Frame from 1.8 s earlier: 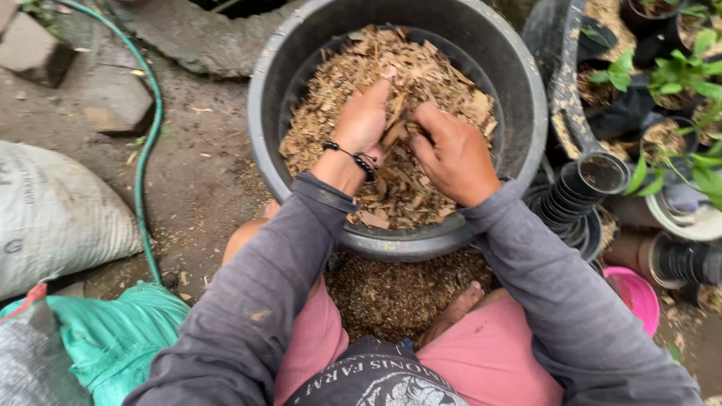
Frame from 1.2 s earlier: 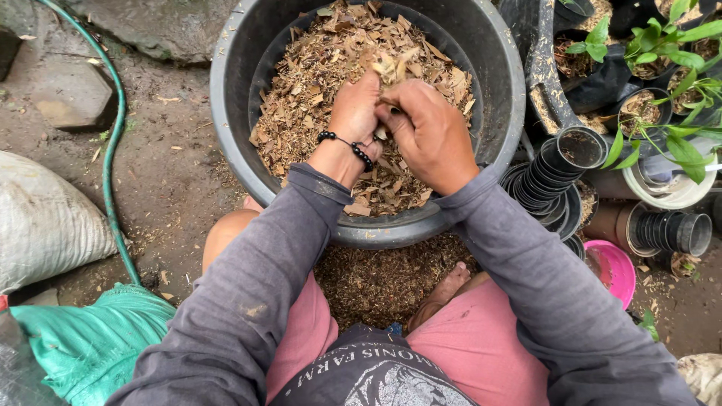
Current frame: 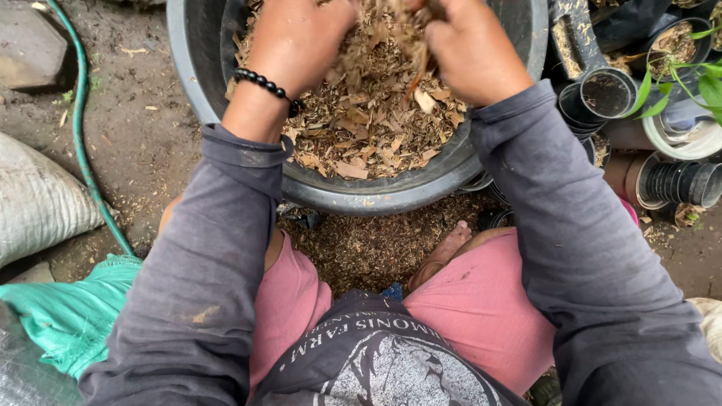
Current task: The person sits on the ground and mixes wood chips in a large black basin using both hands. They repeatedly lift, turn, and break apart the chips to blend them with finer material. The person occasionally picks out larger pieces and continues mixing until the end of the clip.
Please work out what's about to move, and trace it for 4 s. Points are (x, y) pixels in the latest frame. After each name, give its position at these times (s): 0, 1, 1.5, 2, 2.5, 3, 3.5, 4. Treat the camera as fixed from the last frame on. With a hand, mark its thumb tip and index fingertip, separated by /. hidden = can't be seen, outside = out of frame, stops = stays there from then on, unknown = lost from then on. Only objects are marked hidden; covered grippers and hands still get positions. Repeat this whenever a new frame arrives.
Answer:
right hand: (427, 28)/(411, 20) (383, 56)/(377, 45) (382, 35)/(397, 25) (439, 20)/outside (435, 45)/(436, 39) (425, 37)/(420, 21) (414, 13)/(408, 30) (393, 90)/(381, 47)

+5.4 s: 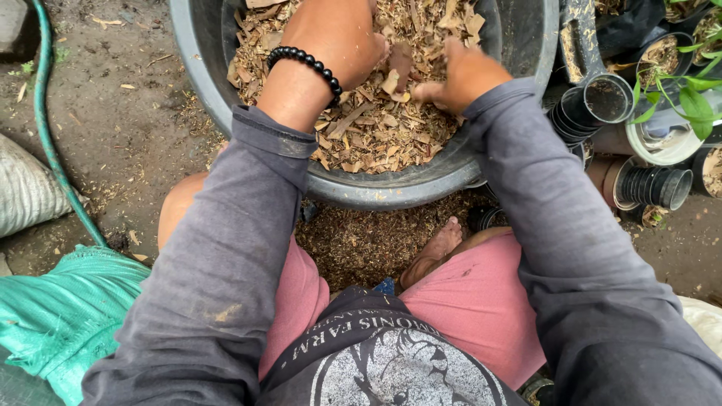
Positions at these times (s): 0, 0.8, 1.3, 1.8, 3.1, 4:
wood chip and dry leaf mix: (384, 73) (372, 71) (377, 73) (398, 72) (380, 46) (404, 63)
left hand: (378, 37)/(365, 27) (379, 27)/(370, 24) (386, 18)/(372, 21) unknown
right hand: (418, 91)/(441, 60) (377, 94)/(378, 64) (351, 134)/(341, 129) outside/(432, 8) (394, 27)/outside outside

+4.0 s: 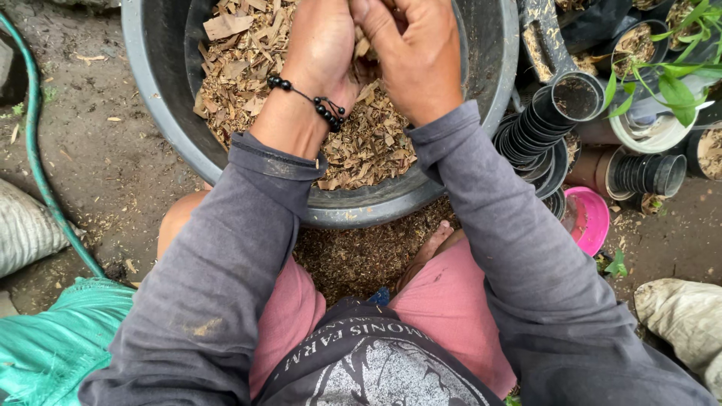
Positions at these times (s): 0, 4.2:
left hand: outside (348, 15)/(348, 23)
right hand: (367, 4)/(368, 6) (421, 9)/outside

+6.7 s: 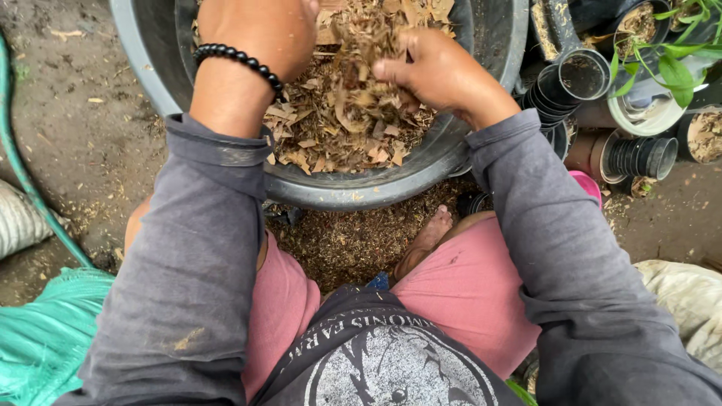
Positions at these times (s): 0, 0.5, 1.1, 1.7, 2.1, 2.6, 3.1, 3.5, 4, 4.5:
wood chip and dry leaf mix: (350, 73) (349, 62) (369, 25) (404, 39) (405, 49) (430, 34) (392, 58) (402, 53) (386, 37) (393, 37)
right hand: (385, 72)/(393, 70) (382, 38)/(388, 10) (395, 31)/outside (435, 25)/(438, 14) (450, 2)/(425, 9) (452, 31)/outside (417, 90)/(430, 25) (454, 24)/(448, 24) (436, 28)/outside (438, 27)/(434, 4)

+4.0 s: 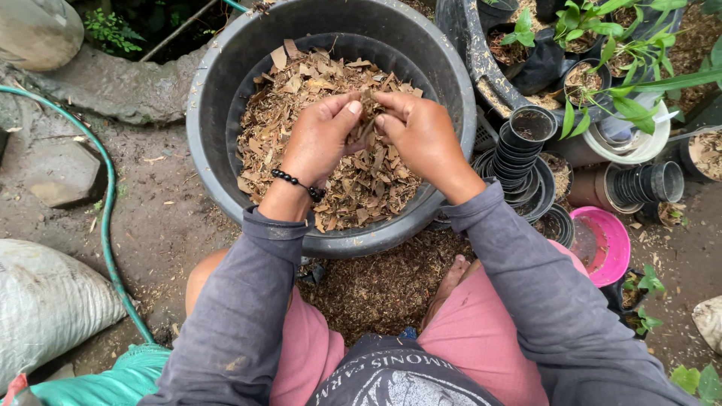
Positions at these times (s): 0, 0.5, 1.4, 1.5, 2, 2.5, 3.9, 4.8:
wood chip and dry leaf mix: (350, 133) (350, 133) (356, 128) (358, 125) (351, 134) (336, 139) (357, 145) (320, 159)
left hand: (357, 108)/(368, 100) (365, 124)/(369, 92) (353, 101)/(360, 113) (345, 102)/(351, 115) (307, 93)/(308, 123) (306, 102)/(306, 115) (316, 87)/(317, 92) (132, 12)/(136, 20)
right hand: (381, 121)/(376, 98) (375, 121)/(368, 109) (370, 110)/(369, 93) (362, 120)/(362, 88) (350, 87)/(335, 99) (335, 104)/(328, 91) (364, 101)/(352, 93) (340, 77)/(351, 80)

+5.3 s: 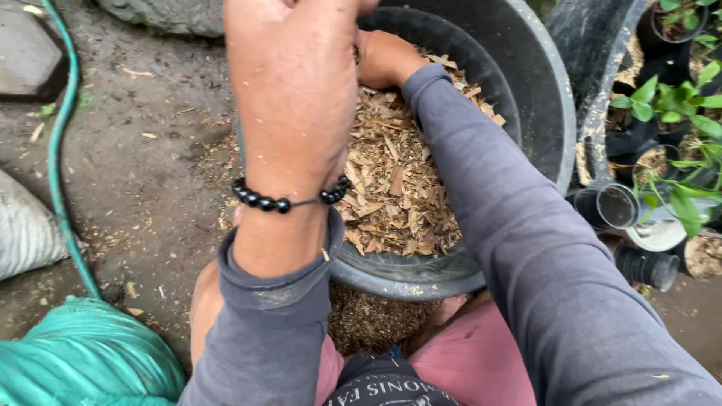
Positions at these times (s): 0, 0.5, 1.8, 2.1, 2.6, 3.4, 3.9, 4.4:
wood chip and dry leaf mix: (389, 152) (457, 158) (481, 168) (485, 161) (490, 176) (498, 181) (482, 171) (491, 183)
left hand: outside/(357, 9) (460, 46)/(453, 51) (493, 132)/(479, 118) (502, 141)/(499, 96) (510, 127)/(498, 110) (519, 158)/(515, 116) (487, 126)/(475, 125) (495, 104)/(482, 100)
right hand: (345, 68)/(350, 29) (531, 120)/(520, 101) (535, 160)/(536, 134) (532, 153)/(554, 108) (550, 148)/(557, 116) (546, 143)/(553, 122) (570, 130)/(557, 117) (579, 170)/(574, 128)

